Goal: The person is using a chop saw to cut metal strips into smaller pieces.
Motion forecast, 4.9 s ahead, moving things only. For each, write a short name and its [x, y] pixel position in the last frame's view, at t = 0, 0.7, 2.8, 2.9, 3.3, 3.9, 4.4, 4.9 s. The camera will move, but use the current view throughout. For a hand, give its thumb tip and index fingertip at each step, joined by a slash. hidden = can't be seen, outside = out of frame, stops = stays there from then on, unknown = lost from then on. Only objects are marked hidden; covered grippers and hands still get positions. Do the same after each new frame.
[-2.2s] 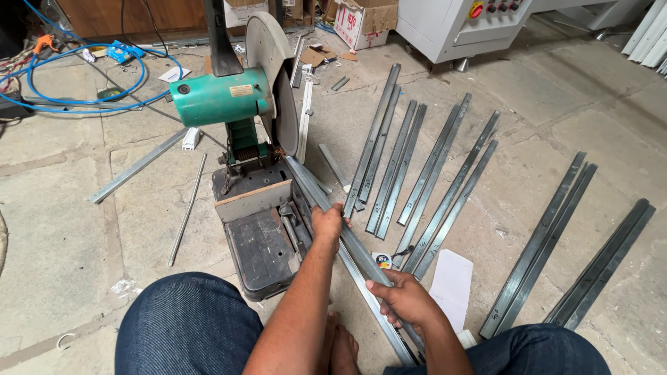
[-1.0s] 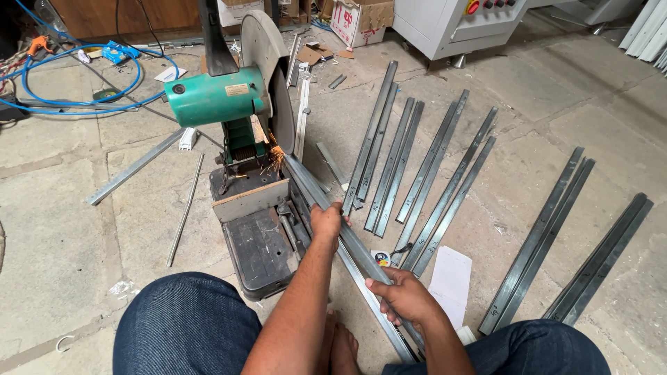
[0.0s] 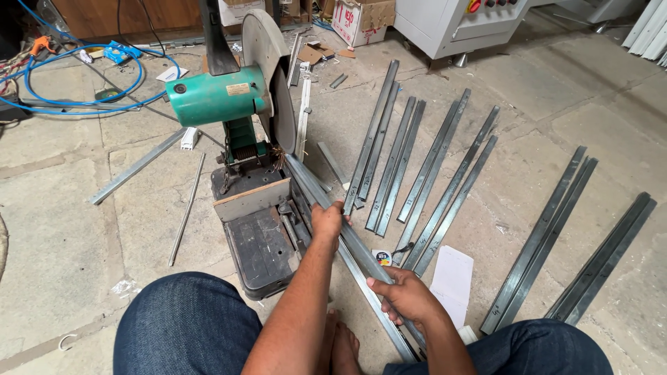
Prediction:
galvanized metal channel strip: [350, 239] [350, 237] [389, 202] [384, 205] [372, 195] [368, 224] [426, 277] [469, 280]
left hand: [341, 200]/[333, 202] [341, 199]/[333, 200] [391, 178]/[394, 188] [389, 177]/[387, 186] [367, 170]/[366, 175] [364, 202]/[365, 208] [330, 216]/[333, 217] [347, 202]/[361, 212]

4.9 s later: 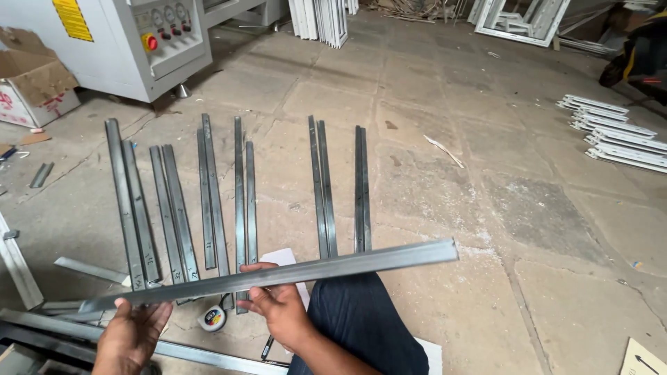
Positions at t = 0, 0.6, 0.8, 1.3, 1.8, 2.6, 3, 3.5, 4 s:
galvanized metal channel strip: [269, 277] [273, 295] [271, 288] [186, 282] [187, 273] [155, 269] [122, 323] [103, 333] [103, 334]
left hand: [118, 299]/[147, 294] [117, 302]/[146, 300] [157, 289]/[171, 292] [71, 274]/[181, 241] [79, 267]/[172, 288] [120, 252]/[132, 256] [113, 304]/[120, 308] [96, 316]/[102, 316] [94, 314]/[99, 317]
right hand: [250, 287]/[247, 271] [231, 307]/[224, 287] [221, 298]/[209, 281] [227, 268]/[205, 241] [230, 264]/[219, 245] [258, 314]/[260, 291] [187, 358]/[190, 322] [156, 366]/[166, 332] [157, 368]/[166, 332]

